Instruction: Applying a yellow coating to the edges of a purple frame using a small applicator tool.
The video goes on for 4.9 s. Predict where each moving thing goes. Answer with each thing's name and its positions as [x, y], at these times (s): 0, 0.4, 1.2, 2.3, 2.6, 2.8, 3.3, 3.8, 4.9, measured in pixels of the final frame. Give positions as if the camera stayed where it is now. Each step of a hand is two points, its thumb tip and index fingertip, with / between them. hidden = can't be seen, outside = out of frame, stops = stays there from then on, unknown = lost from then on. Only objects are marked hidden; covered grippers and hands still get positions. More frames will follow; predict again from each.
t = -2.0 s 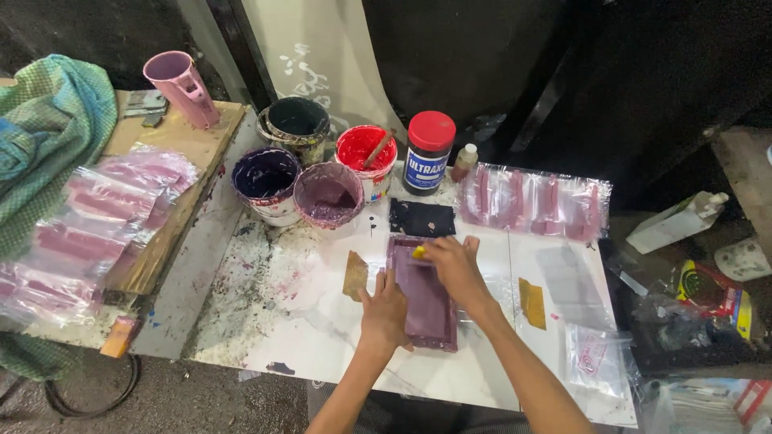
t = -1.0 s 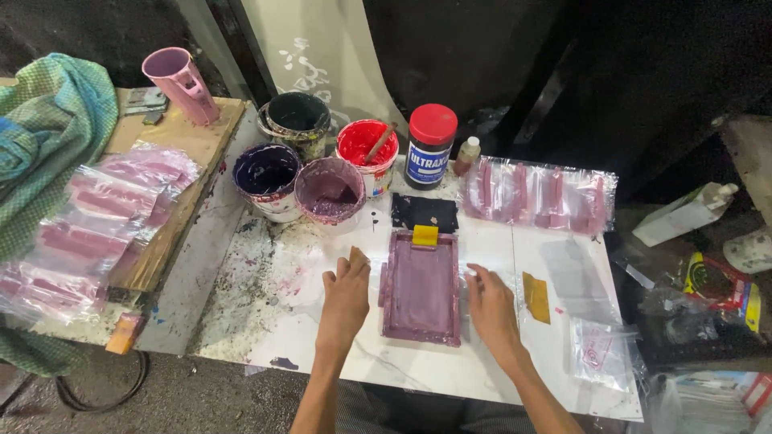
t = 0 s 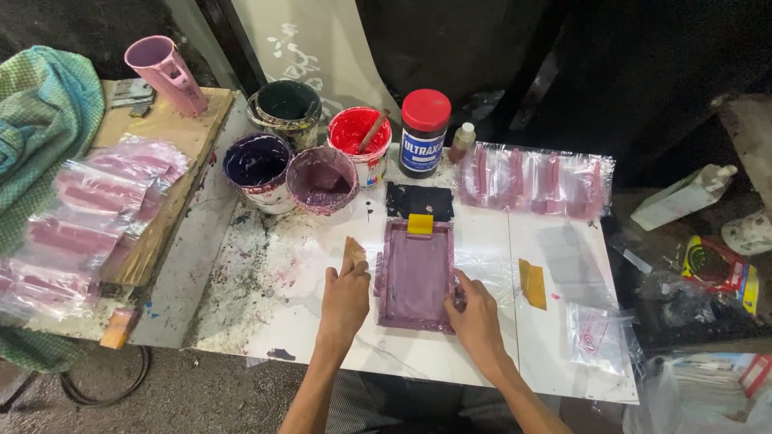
purple screen-printing frame: [417, 276] [417, 274] [416, 276] [432, 276] [460, 276] stops
left hand: [353, 289]/[363, 290] [358, 290]/[367, 287] [361, 288]/[367, 288] [359, 289]/[366, 285] [353, 285]/[363, 287] [354, 286]/[372, 265] [356, 287]/[366, 268] [358, 287]/[366, 269] [436, 297]/[430, 274]
right hand: [445, 299]/[455, 268] [448, 297]/[454, 271] [448, 297]/[454, 271] [462, 299]/[470, 271] [492, 299]/[497, 269] [496, 303]/[500, 273] [494, 299]/[497, 272] [491, 301]/[497, 272] [524, 291]/[515, 276]

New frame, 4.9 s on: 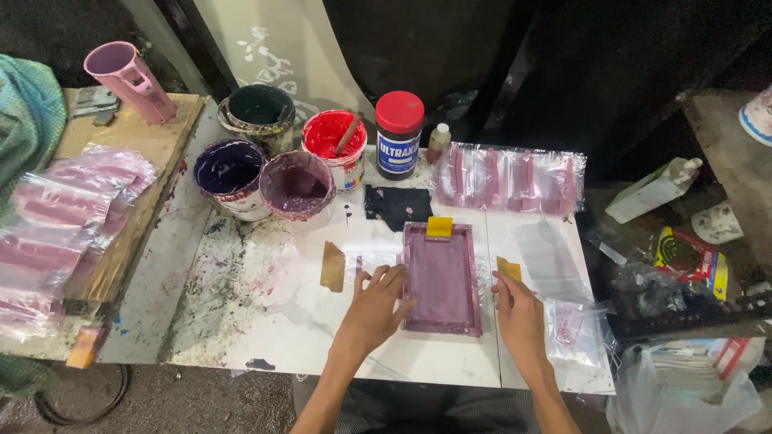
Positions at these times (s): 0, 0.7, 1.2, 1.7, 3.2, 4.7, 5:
small yellow squeegee: [439, 227] [439, 227] [439, 227] [436, 238] [439, 318] [449, 248] [443, 240]
left hand: [416, 298]/[410, 276] [424, 333]/[406, 281] [419, 338]/[413, 277] [426, 333]/[411, 280] stops
right hand: [503, 288]/[493, 274] [477, 298]/[478, 283] [459, 231]/[450, 207] [451, 245]/[434, 236] [467, 328]/[447, 322] [467, 258]/[461, 272] [468, 248]/[452, 252]

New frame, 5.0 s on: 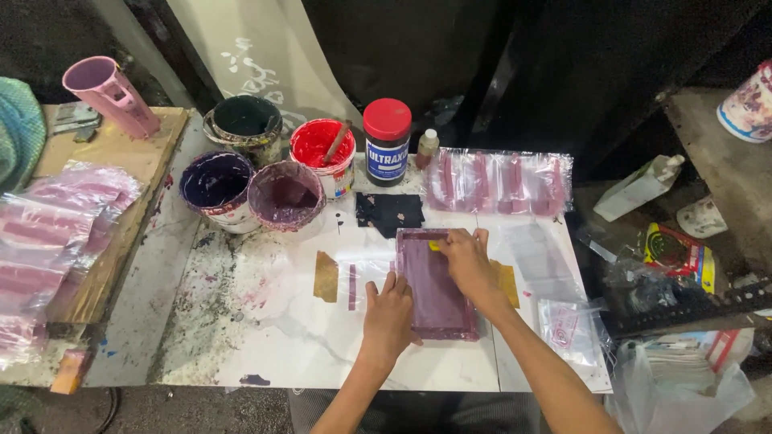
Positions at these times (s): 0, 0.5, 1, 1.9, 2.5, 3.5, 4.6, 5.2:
small yellow squeegee: [435, 246] [446, 297] [429, 256] [421, 248] [437, 280] [437, 257] [440, 251] [430, 234]
right hand: [460, 253]/[444, 258] [472, 309]/[442, 302] [439, 260]/[432, 265] [426, 249]/[422, 261] [449, 283]/[441, 288] [469, 268]/[444, 269] [461, 257]/[438, 254] [438, 235]/[430, 225]

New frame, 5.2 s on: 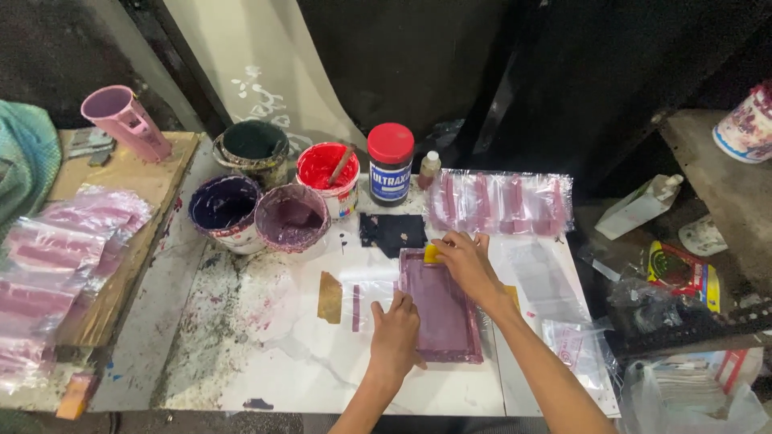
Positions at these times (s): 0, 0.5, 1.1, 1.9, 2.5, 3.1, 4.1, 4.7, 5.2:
left hand: [426, 366]/[408, 314] [425, 327]/[404, 294] [370, 340]/[381, 322] [371, 341]/[381, 326] [371, 340]/[381, 327] [373, 339]/[381, 332] stops
right hand: [441, 255]/[432, 245] [482, 291]/[475, 286] [471, 336]/[478, 307] stops

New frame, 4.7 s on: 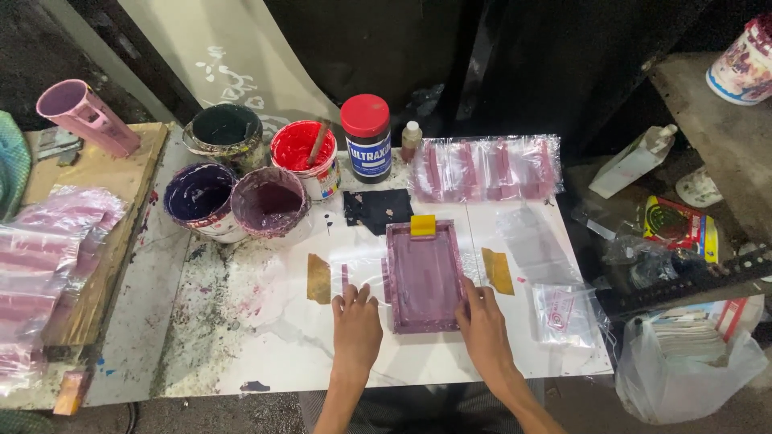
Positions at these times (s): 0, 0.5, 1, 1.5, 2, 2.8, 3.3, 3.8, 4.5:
purple screen-printing frame: [425, 277] [426, 276] [430, 275] [464, 270] [467, 271] stops
left hand: [365, 314]/[372, 312] [364, 313]/[372, 312] [364, 312]/[372, 312] [362, 313]/[372, 317] [362, 313]/[372, 319] [361, 313]/[372, 318] [361, 312]/[371, 318] [360, 312]/[370, 311] [454, 328]/[440, 281]
right hand: [460, 308]/[460, 277] [460, 308]/[462, 276] [465, 303]/[467, 274] [500, 301]/[503, 269] [504, 303]/[509, 273] [501, 305]/[504, 275] [503, 304]/[504, 274] [502, 304]/[505, 274] [486, 227]/[482, 209]

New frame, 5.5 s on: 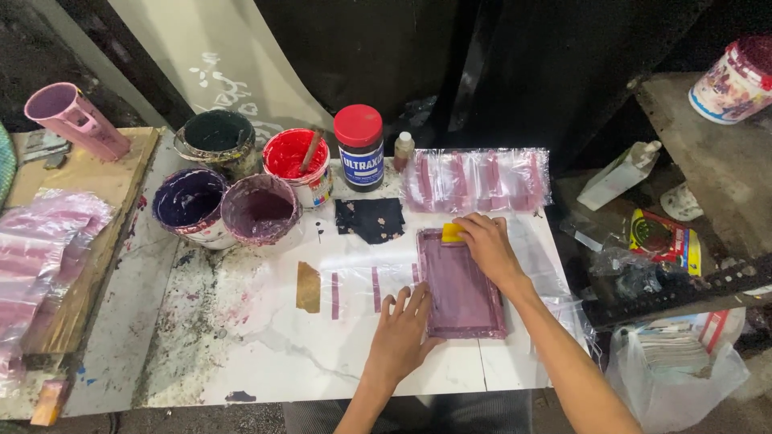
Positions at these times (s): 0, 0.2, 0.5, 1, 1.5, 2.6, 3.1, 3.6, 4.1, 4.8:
small yellow squeegee: [454, 233] [452, 233] [451, 232] [451, 233] [449, 252] [450, 281] [458, 266] [439, 256] [456, 278] [434, 275]
right hand: [460, 233]/[452, 221] [459, 233]/[451, 221] [458, 233]/[450, 220] [458, 234]/[451, 222] [463, 260]/[450, 251] [472, 289]/[453, 284] [471, 271]/[468, 280] [457, 261]/[442, 262] [470, 282]/[449, 279] [454, 279]/[446, 284]

